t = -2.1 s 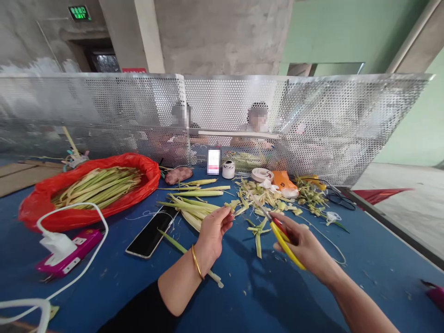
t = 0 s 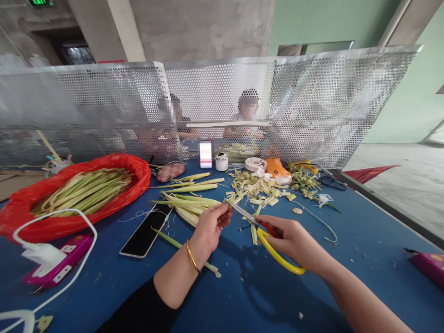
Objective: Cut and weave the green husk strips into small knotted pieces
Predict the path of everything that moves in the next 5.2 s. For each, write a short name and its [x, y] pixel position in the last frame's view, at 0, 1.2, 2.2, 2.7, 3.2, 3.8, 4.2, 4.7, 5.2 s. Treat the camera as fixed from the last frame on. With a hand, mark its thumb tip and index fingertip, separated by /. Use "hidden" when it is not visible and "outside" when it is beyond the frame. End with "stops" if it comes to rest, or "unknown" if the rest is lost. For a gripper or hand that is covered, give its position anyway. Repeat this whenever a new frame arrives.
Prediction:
scissors with red and yellow handles: [265, 231] [289, 225] stops
short folded green husk strip: [229, 204] [236, 215] [238, 225] [244, 214] [296, 196] [280, 203] [273, 204] [258, 222] [255, 225]
cross-shaped woven husk piece: [254, 231] [254, 231] [254, 231] [254, 231] [257, 227] [260, 224] [248, 205] [250, 210] [251, 218]
thin white string: [158, 213] [158, 213] [170, 206] [240, 212] [274, 227] [258, 272] [254, 271] [257, 272] [258, 273]
left hand: [229, 205]/[229, 205] [237, 220]/[238, 218] [171, 219]/[169, 225] [245, 210]/[241, 214] [274, 237]/[271, 238] [255, 220]/[254, 217] [240, 199]/[240, 201] [251, 206]/[251, 208] [254, 206]/[254, 217]
right hand: [261, 238]/[253, 221] [235, 220]/[237, 218] [236, 225]/[239, 235] [248, 215]/[245, 223] [299, 197]/[296, 202] [278, 201]/[275, 209] [274, 205]/[272, 212] [257, 225]/[263, 235] [258, 228]/[266, 237]

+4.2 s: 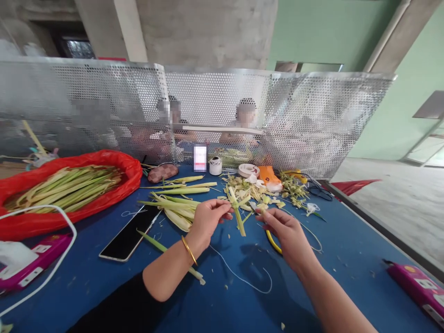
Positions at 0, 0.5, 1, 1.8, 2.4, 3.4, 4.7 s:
short folded green husk strip: [262, 210] [246, 228] [243, 231] [246, 222] [243, 223] [244, 227] [244, 228]
cross-shaped woven husk piece: [236, 210] [241, 216] [238, 223] [244, 215] [247, 227] [250, 231] [246, 230]
left hand: [230, 204]/[230, 206] [240, 211]/[241, 214] [243, 211]/[243, 222] [245, 214]/[242, 210] [251, 224]/[252, 218] [256, 232]/[255, 223] [251, 226]/[253, 225]
right hand: [262, 212]/[260, 218] [245, 231]/[250, 241] [246, 234]/[252, 243] [248, 227]/[249, 235] [259, 221]/[254, 224] [257, 225]/[254, 229] [253, 232]/[243, 238]

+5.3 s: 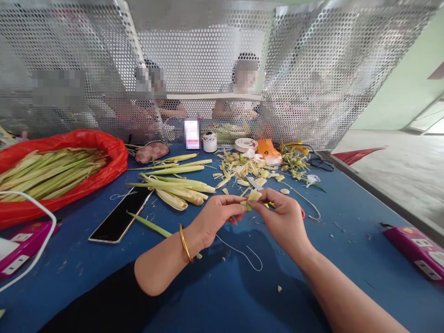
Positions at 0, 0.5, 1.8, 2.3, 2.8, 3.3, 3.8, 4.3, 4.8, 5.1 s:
left hand: [250, 210]/[252, 207] [255, 206]/[248, 201] [249, 198]/[245, 201] [252, 202]/[243, 201] [252, 205]/[243, 203] [251, 204]/[246, 201] [250, 205]/[243, 204] [246, 204]/[242, 202] [250, 209]/[245, 208] [246, 209]/[242, 207]
right hand: [253, 201]/[253, 206] [252, 197]/[257, 197] [254, 200]/[255, 197] [253, 199]/[254, 197] [251, 203]/[249, 202] [255, 200]/[252, 197] [253, 200]/[249, 198] [254, 201]/[245, 201] [251, 205]/[254, 215] [248, 206]/[250, 213]

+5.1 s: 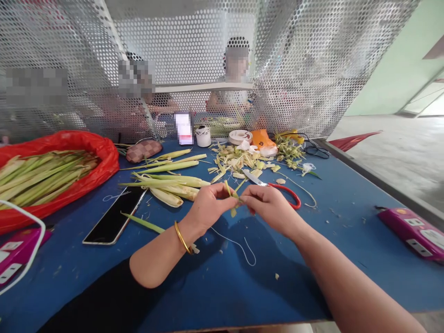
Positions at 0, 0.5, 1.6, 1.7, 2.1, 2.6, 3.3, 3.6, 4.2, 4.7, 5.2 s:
short folded green husk strip: [239, 199] [234, 203] [238, 198] [238, 198] [239, 199] [236, 197] [207, 199] [217, 211] [212, 204] [211, 202] [217, 206]
cross-shaped woven husk piece: [232, 197] [232, 206] [235, 199] [235, 199] [235, 199] [231, 199] [201, 208] [212, 220] [207, 214] [207, 214] [211, 218]
thin white string: [239, 244] [237, 244] [238, 244] [238, 244] [239, 244] [238, 245] [212, 230] [238, 237] [225, 210] stops
left hand: [241, 202]/[237, 201] [237, 199]/[234, 200] [248, 205]/[243, 202] [249, 205]/[244, 200] [249, 204]/[243, 202] [242, 200]/[237, 197] [207, 201]/[207, 203] [219, 214]/[220, 214] [214, 206]/[212, 207] [212, 202]/[212, 203] [218, 209]/[217, 212]
right hand: [243, 199]/[245, 206] [246, 197]/[240, 203] [240, 197]/[249, 206] [241, 197]/[250, 206] [239, 196]/[251, 208] [244, 188]/[248, 202] [222, 226]/[223, 232] [223, 210]/[231, 215] [224, 212]/[231, 217] [237, 198]/[239, 206] [233, 208]/[233, 215]

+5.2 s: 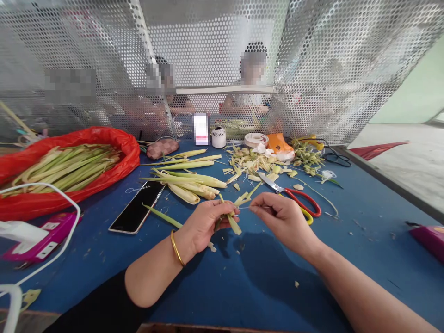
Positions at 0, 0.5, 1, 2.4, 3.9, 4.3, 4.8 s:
short folded green husk strip: [236, 204] [241, 222] [248, 226] [239, 209] [236, 213] [259, 233] [240, 205]
cross-shaped woven husk piece: [230, 216] [238, 230] [244, 232] [233, 211] [233, 211] [246, 231] [234, 206]
thin white string: [246, 208] [245, 218] [247, 215] [241, 219] hidden [254, 222] [253, 221]
left hand: [237, 208]/[236, 210] [252, 226]/[248, 225] [257, 230]/[254, 228] [236, 213]/[236, 210] [235, 216]/[238, 216] [253, 236]/[247, 230] [239, 208]/[232, 204]
right hand: [253, 208]/[252, 215] [249, 211]/[247, 219] [251, 208]/[253, 216] [244, 221]/[252, 235] [248, 228]/[246, 241] [258, 202]/[262, 212] [247, 222]/[244, 233]

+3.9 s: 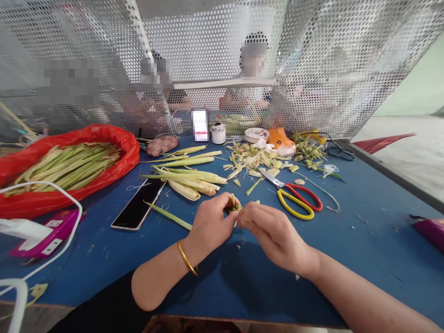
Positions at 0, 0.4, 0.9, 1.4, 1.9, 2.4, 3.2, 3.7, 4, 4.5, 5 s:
short folded green husk strip: [236, 209] [259, 228] [241, 201] [260, 230] [236, 196] [240, 201] [248, 211] [248, 215] [247, 216] [246, 220] [245, 223]
cross-shaped woven husk piece: [233, 206] [247, 227] [234, 202] [248, 228] [232, 204] [235, 206] [245, 215] [246, 218] [246, 221] [246, 228] [245, 227]
thin white string: hidden [254, 217] [253, 217] [252, 216] [242, 206] [246, 212] [252, 221] [251, 230] [251, 231] [246, 221] [243, 212]
left hand: [236, 212]/[238, 211] [253, 231]/[247, 226] [239, 204]/[233, 199] [258, 235]/[251, 226] [238, 199]/[233, 198] [241, 203]/[235, 200] [237, 195]/[247, 209] [251, 226]/[243, 220] [250, 227]/[242, 221] [248, 232]/[252, 234] [244, 206]/[241, 212]
right hand: [248, 223]/[246, 236] [258, 197]/[262, 207] [248, 217]/[244, 228] [252, 202]/[255, 213] [252, 213]/[248, 223] [243, 209]/[245, 223] [245, 201]/[258, 214] [244, 206]/[258, 217] [241, 207]/[256, 219] [246, 211]/[254, 221] [245, 212]/[254, 223]

